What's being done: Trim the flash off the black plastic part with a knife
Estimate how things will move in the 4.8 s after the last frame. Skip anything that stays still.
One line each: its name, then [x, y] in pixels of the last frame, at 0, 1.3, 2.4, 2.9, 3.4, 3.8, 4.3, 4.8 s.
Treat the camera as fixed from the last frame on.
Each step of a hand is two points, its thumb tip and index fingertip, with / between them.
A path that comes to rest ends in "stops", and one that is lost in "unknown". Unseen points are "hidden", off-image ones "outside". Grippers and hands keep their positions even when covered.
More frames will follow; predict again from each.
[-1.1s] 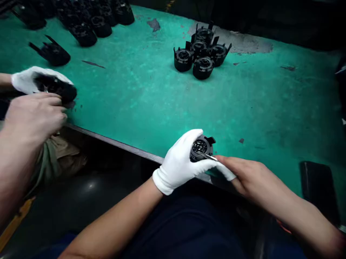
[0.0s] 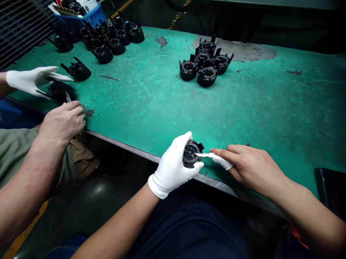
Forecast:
small metal trimming knife: [208, 155] [211, 152] [208, 152] [215, 161] [210, 161] [209, 162] [217, 162] [184, 186]
left hand: [201, 163]/[192, 135] [203, 160]/[191, 135] [203, 159]/[191, 137] [199, 165]/[192, 130] [202, 169]/[199, 129] [203, 169]/[203, 131] [202, 165]/[185, 134] [199, 162]/[182, 136]
right hand: [228, 160]/[211, 152] [223, 158]/[214, 150] [220, 158]/[211, 150] [231, 171]/[215, 160] [225, 170]/[207, 161] [224, 170]/[208, 161] [218, 169]/[210, 172] [190, 200]/[182, 209]

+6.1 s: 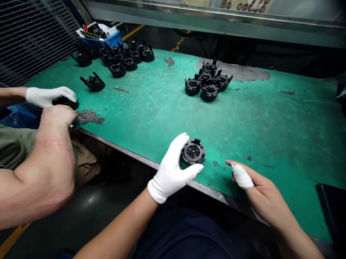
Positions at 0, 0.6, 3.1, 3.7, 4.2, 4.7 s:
black round plastic part: [193, 153] [195, 152] [192, 187] [196, 189] [195, 187] [197, 190]
small metal trimming knife: [234, 166] [215, 153] [226, 205] [206, 195] [204, 190] [210, 204]
left hand: [200, 166]/[187, 138] [209, 162]/[192, 136] [185, 177]/[187, 167] [184, 187]/[192, 175] [183, 188]/[192, 177] [188, 191]/[196, 178]
right hand: [237, 173]/[227, 166] [224, 158]/[216, 154] [230, 205]/[207, 193] [210, 198]/[197, 203] [206, 194]/[193, 195] [203, 205]/[202, 187]

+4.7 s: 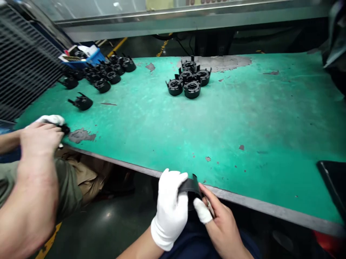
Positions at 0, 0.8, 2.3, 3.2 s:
black round plastic part: [189, 191] [175, 182] [182, 188] [180, 188]
small metal trimming knife: [207, 203] [207, 199] [195, 192] [195, 188]
left hand: [181, 194]/[186, 179] [178, 186]/[179, 166] [187, 195]/[188, 181] [186, 193]/[189, 186]
right hand: [200, 206]/[198, 187] [210, 203]/[198, 203] [197, 194]/[189, 204] [196, 188]/[192, 207]

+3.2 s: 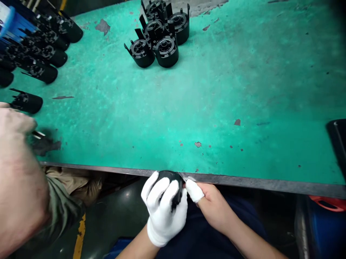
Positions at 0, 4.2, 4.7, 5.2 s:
black round plastic part: [169, 187] [129, 69] stops
black round plastic part: [28, 103] [198, 100] [151, 113] [205, 125]
small metal trimming knife: [187, 181] [218, 87] hidden hidden
right hand: [187, 183]/[186, 201] [231, 73]/[232, 62] unknown

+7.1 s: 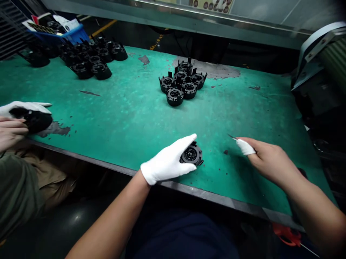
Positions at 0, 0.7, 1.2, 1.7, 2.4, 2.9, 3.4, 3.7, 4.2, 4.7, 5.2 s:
black round plastic part: [191, 154] [180, 152] [177, 169] [180, 169] [183, 166] stops
small metal trimming knife: [236, 140] [201, 151] [201, 160] [201, 171] [198, 169] [197, 168] [197, 173] stops
left hand: [193, 168]/[195, 137] [191, 162]/[179, 134] [184, 191]/[184, 147] [198, 189]/[178, 151] [197, 180]/[181, 149] [196, 177]/[181, 150] [197, 178]/[181, 149] stops
right hand: [246, 147]/[237, 140] [220, 149]/[210, 144] unknown

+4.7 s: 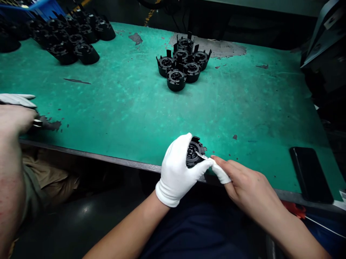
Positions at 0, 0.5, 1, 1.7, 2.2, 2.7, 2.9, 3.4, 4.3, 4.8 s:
small metal trimming knife: [207, 159] [208, 159] [210, 166] [205, 157] [206, 154] [206, 157] [213, 152] [207, 162] [209, 159] [213, 152]
left hand: [210, 163]/[192, 136] [211, 164]/[192, 136] [210, 163]/[191, 137] [213, 173]/[190, 134] [211, 169]/[191, 134] [212, 170]/[190, 134] [213, 171]/[191, 134] [214, 171]/[191, 134] stops
right hand: [226, 171]/[212, 158] [227, 173]/[212, 159] [220, 178]/[211, 162] [218, 163]/[207, 157] [220, 159]/[209, 150] [225, 163]/[211, 152] [228, 160]/[216, 155] [222, 178]/[214, 179] [229, 172]/[223, 172] [234, 157]/[217, 153]

